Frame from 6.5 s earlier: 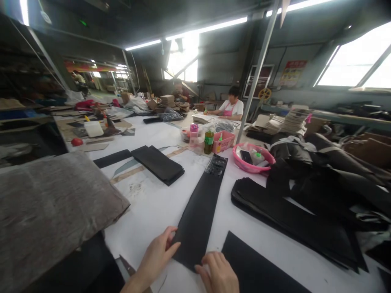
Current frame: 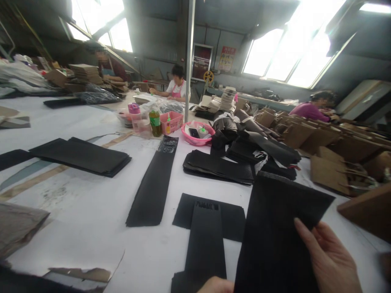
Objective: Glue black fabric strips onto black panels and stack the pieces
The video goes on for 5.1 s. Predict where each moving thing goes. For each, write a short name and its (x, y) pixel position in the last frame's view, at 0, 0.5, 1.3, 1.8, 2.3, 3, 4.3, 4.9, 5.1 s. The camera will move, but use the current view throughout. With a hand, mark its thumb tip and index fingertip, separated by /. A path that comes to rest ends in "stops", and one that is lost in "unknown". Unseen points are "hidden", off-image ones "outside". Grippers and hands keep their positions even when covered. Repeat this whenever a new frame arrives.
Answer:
plain black fabric strip: (278, 244) (224, 244) (207, 231) stops
right hand: (295, 222)/(294, 212) (236, 206)/(235, 206) (220, 216)/(218, 223) (221, 211)/(221, 220) stops

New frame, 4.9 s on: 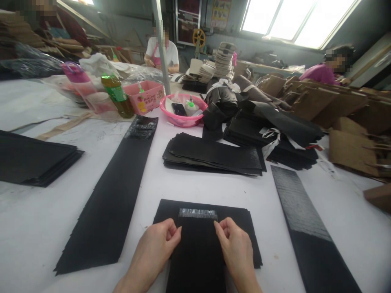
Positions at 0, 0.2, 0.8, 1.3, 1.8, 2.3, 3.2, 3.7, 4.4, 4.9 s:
plain black fabric strip: (197, 260) (196, 261) (197, 263) (197, 263) (196, 272) (196, 282) (193, 290) (194, 288) (194, 292) outside
left hand: (179, 226)/(172, 243) (179, 226)/(173, 242) (179, 225)/(173, 241) (179, 225)/(173, 241) (175, 228)/(180, 222) (183, 232)/(196, 219) (188, 220)/(189, 222) (188, 220)/(193, 215) (186, 219)/(195, 217) (191, 222)/(195, 220)
right hand: (216, 222)/(220, 235) (216, 221)/(219, 235) (216, 222)/(219, 235) (217, 222)/(220, 235) (218, 222)/(223, 232) (221, 223)/(220, 223) (204, 217)/(201, 213) (204, 216)/(202, 213) (202, 218)/(202, 221) (202, 219)/(201, 222)

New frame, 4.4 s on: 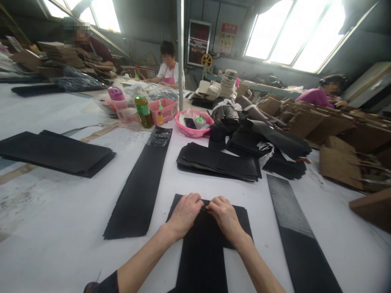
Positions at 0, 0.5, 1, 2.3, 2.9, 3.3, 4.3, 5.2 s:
black fabric strip with glued end: (205, 205) (205, 206) (206, 205) (211, 205) (213, 206) (213, 206) (216, 207) (200, 204)
left hand: (197, 209)/(203, 208) (201, 211)/(204, 211) (201, 212)/(205, 209) (201, 214)/(210, 207) (201, 214)/(212, 207) (203, 215)/(213, 207) (203, 215)/(216, 208) (194, 207)/(197, 209)
right hand: (209, 210)/(209, 211) (209, 210)/(208, 213) (210, 211)/(207, 212) (215, 213)/(211, 212) (219, 214)/(215, 212) (219, 214)/(215, 212) (222, 214)/(219, 214) (205, 213)/(200, 206)

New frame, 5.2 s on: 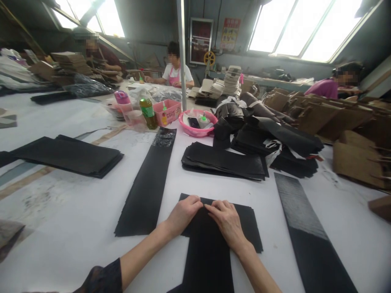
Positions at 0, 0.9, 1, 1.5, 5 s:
plain black fabric strip: (208, 259) (204, 216) (201, 227) (208, 256) hidden

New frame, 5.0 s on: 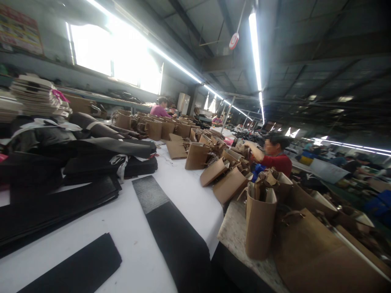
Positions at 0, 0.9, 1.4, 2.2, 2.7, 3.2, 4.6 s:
black fabric strip with glued end: hidden hidden outside outside outside outside (45, 254)
plain black fabric strip: hidden hidden outside hidden outside outside (45, 248)

